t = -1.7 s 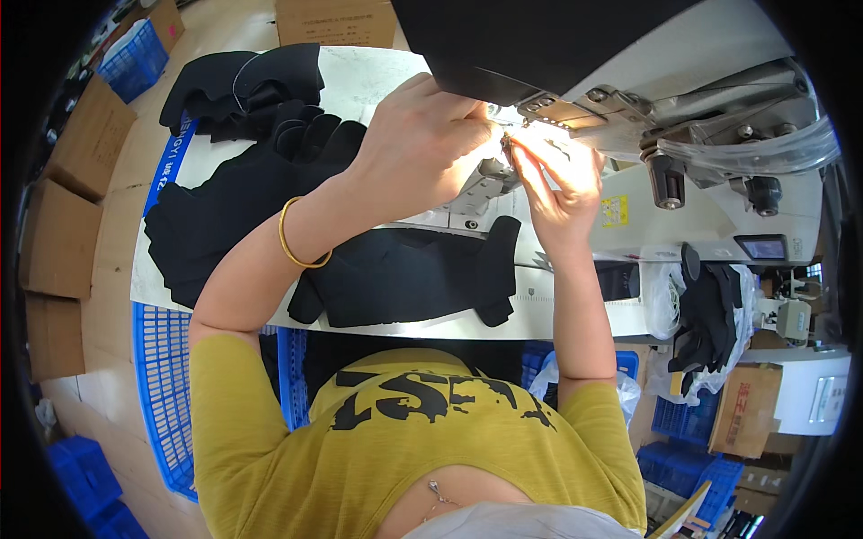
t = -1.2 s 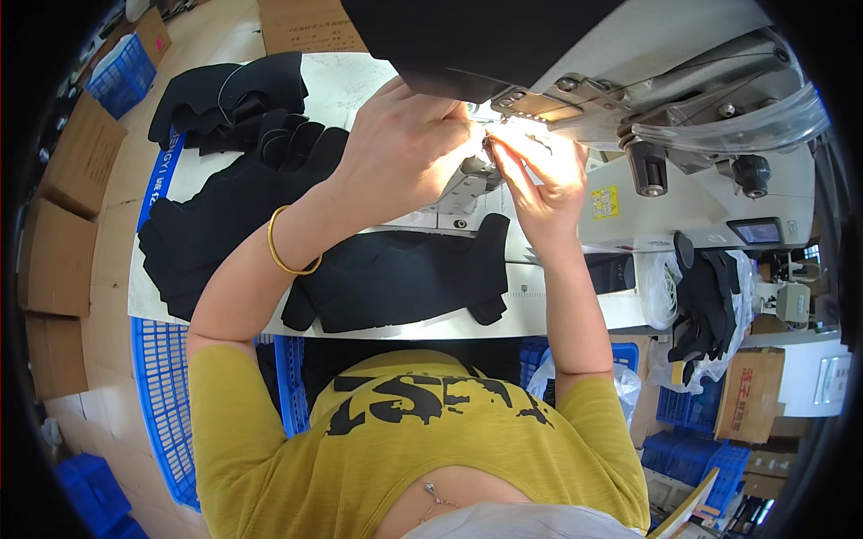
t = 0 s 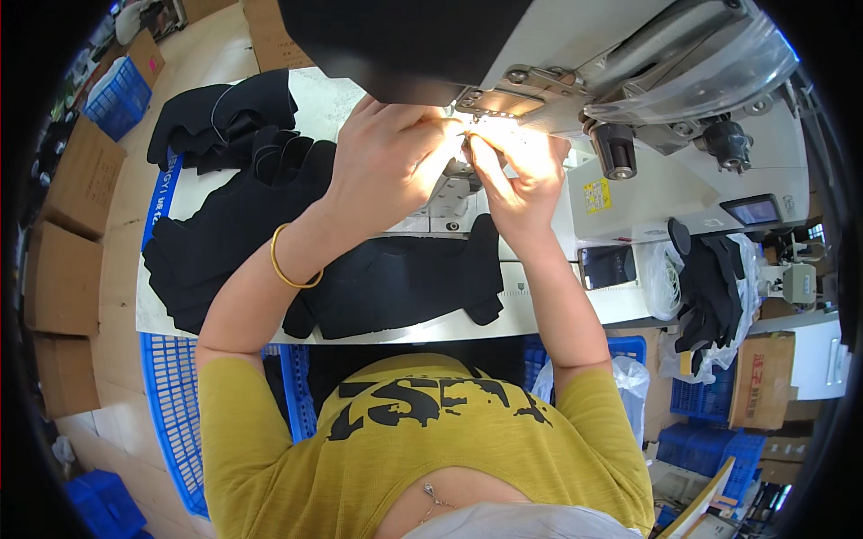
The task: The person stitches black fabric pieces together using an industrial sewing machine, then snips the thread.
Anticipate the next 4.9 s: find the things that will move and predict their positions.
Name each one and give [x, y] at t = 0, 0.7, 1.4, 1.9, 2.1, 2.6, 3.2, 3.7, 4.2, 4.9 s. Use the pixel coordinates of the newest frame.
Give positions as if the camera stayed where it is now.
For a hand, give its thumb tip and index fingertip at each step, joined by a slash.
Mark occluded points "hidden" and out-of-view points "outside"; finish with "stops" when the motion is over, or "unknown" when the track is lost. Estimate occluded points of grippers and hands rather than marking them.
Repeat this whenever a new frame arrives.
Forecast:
black scalloped fabric piece: [398, 283] [398, 283] [387, 264] [393, 246] [395, 250] [395, 191] [371, 138] [372, 137] [370, 144] [194, 230]
left hand: [435, 146]/[439, 140] [408, 201]/[417, 152] [431, 178]/[433, 172] [426, 150]/[428, 138] [418, 167]/[409, 134] [404, 240]/[434, 211] [385, 176]/[424, 143] [386, 160]/[423, 134] [401, 181]/[383, 115] [79, 217]/[111, 151]
right hand: [475, 149]/[477, 131] [517, 223]/[518, 223] [456, 239]/[445, 247] [457, 209]/[445, 215] [458, 222]/[443, 232] [459, 218]/[445, 237] [449, 186]/[432, 199] [441, 195]/[424, 212] [442, 218]/[427, 231] [452, 292]/[479, 246]

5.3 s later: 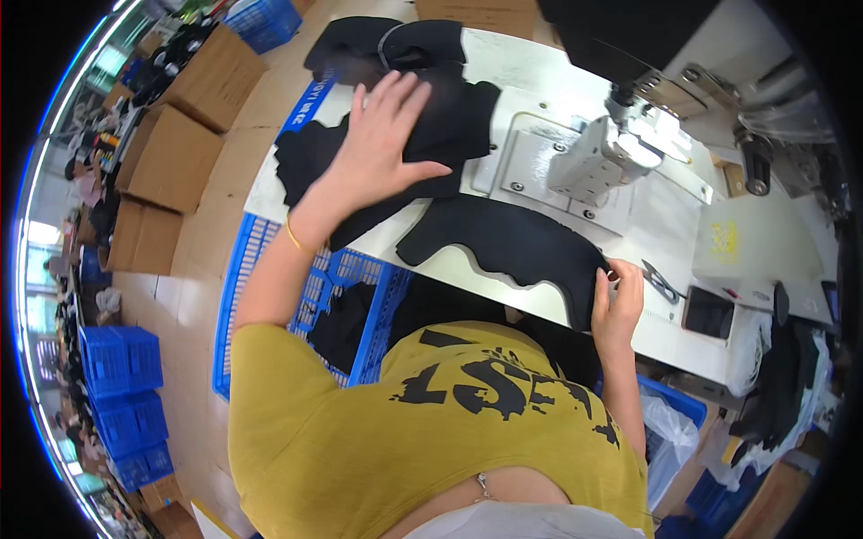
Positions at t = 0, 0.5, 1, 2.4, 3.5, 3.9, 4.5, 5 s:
black scalloped fabric piece: [418, 141] [453, 156] hidden hidden hidden hidden hidden hidden
black scalloped fabric piece: [510, 240] [523, 251] [537, 173] [512, 100] [517, 183] [521, 216] [545, 209] [554, 128]
left hand: [443, 158]/[439, 92] [512, 122]/[526, 113] [591, 143]/[594, 133] [574, 150]/[598, 140] [557, 137]/[566, 119] [594, 132]/[592, 130] [568, 172]/[588, 141] [556, 175]/[591, 160]
right hand: [597, 276]/[613, 261] [606, 255]/[601, 243] [602, 200]/[580, 200] [604, 165]/[582, 176] [558, 230]/[552, 211] [581, 157]/[563, 165] [607, 202]/[584, 212] [608, 165]/[591, 192]

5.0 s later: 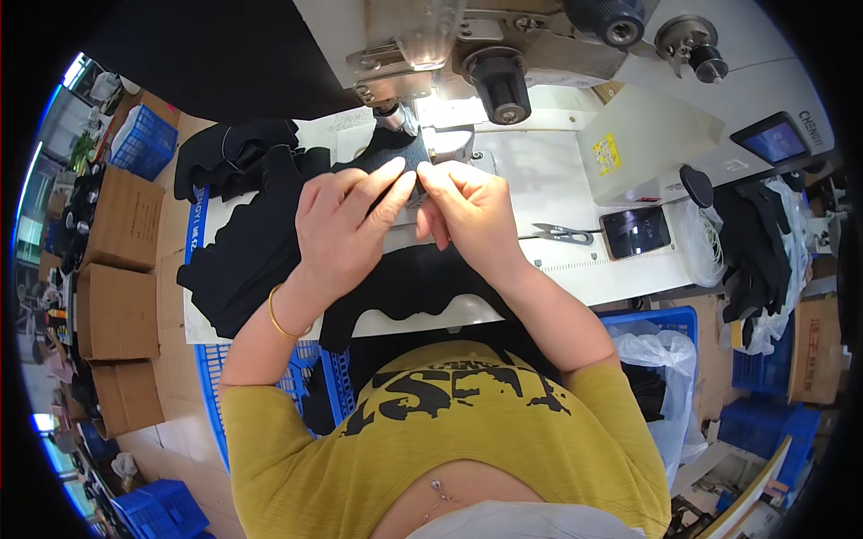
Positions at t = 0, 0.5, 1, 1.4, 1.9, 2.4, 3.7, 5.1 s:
black scalloped fabric piece: [384, 155] [334, 166] [330, 201] [272, 252] hidden hidden hidden hidden
black scalloped fabric piece: [411, 283] [411, 283] [411, 283] [407, 286] [366, 216] [371, 180] [329, 151] [382, 250]
left hand: [383, 208]/[404, 177] [367, 153]/[388, 129] [336, 157]/[347, 162] [257, 186]/[248, 173] [367, 207]/[368, 196] [396, 142]/[398, 135] [391, 174]/[400, 154] [407, 143]/[405, 137]
right hand: [423, 172]/[422, 205] [417, 178]/[406, 199] [482, 268]/[498, 236] [483, 272]/[492, 248] [496, 226]/[479, 225] [427, 187]/[410, 199] [418, 172]/[406, 196] [409, 190]/[388, 187]

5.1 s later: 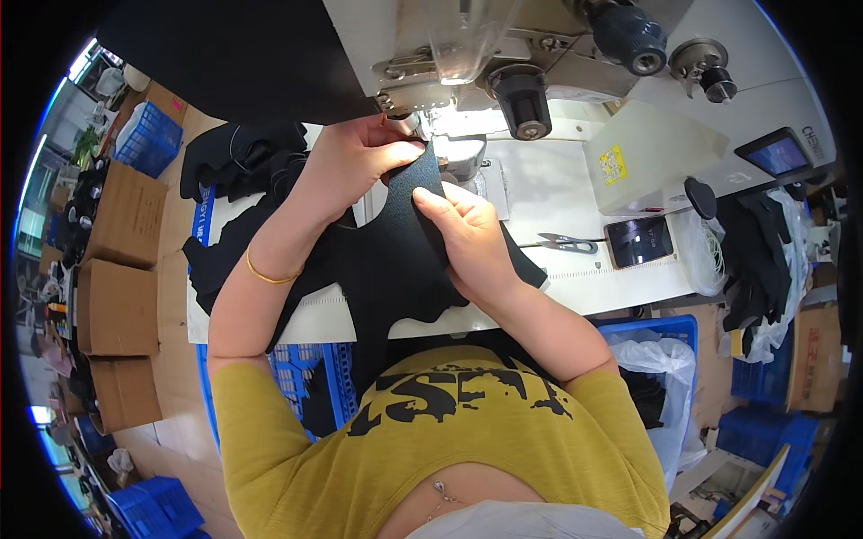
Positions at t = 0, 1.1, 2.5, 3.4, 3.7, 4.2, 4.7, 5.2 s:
black scalloped fabric piece: [398, 256] [399, 166] [292, 266] hidden hidden hidden hidden hidden
black scalloped fabric piece: [438, 303] [438, 303] [404, 279] [398, 182] [380, 169] [367, 153] [338, 178] [388, 186]
left hand: [420, 150]/[418, 144] [384, 220]/[411, 186] [339, 194]/[343, 172] [386, 149]/[388, 135] [411, 232]/[424, 223] [399, 176]/[413, 158] [396, 152]/[401, 136] [348, 163]/[359, 167]
right hand: [421, 196]/[400, 193] [433, 187]/[426, 218] [473, 263]/[469, 245] [456, 204]/[442, 214] [446, 218]/[435, 243] [432, 182]/[419, 200] [419, 199]/[410, 220] [384, 298]/[367, 274]

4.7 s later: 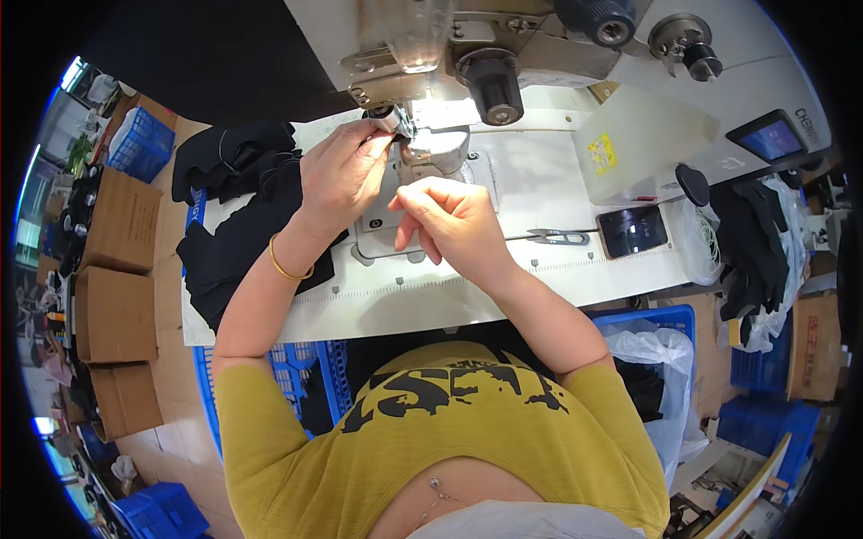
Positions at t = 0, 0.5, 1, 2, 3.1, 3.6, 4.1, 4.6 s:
black scalloped fabric piece: [324, 175] [375, 181] [397, 219] [379, 243] [351, 181] [363, 171] [333, 157] hidden
left hand: [382, 147]/[386, 131] [335, 160]/[345, 164] [332, 194]/[351, 196] [392, 134]/[398, 134] [366, 176]/[390, 142] [370, 174]/[377, 125] [321, 212]/[308, 122] [359, 357]/[368, 355]
right hand: [405, 193]/[396, 215] [373, 294]/[355, 269] [433, 288]/[418, 271] [404, 193]/[390, 206] [409, 185]/[400, 207] [399, 204]/[391, 225] [441, 220]/[434, 239] [233, 261]/[208, 197]

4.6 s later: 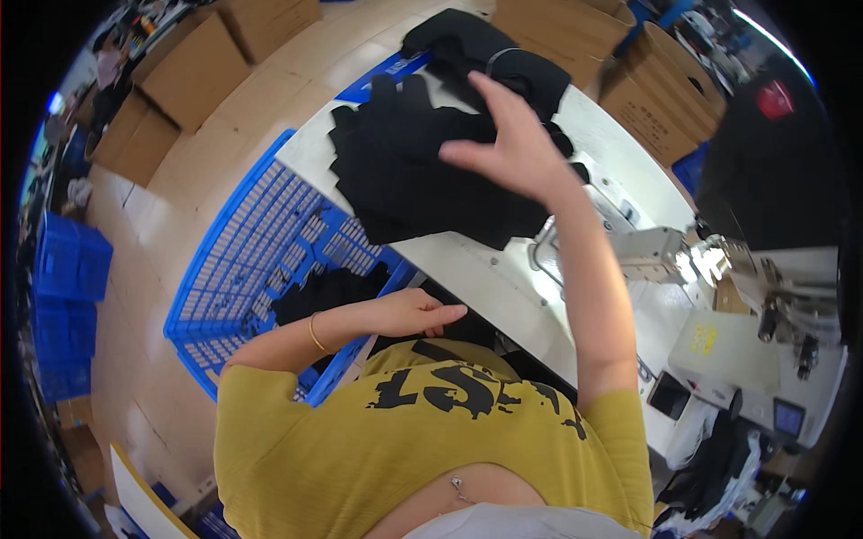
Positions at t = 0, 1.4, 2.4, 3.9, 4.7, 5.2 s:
stack of black fabric pieces: [431, 168] [426, 218] [579, 284] [573, 297] [553, 329] [577, 297]
left hand: [457, 325]/[448, 324] [451, 283]/[379, 226] [457, 232]/[467, 183] [510, 156]/[526, 171] [480, 270]/[500, 232] [439, 193]/[499, 209]
right hand: [456, 153]/[486, 81] [458, 272]/[473, 200] [627, 383]/[673, 324] [678, 366]/[668, 326] [589, 391]/[651, 366] [665, 390]/[649, 335]

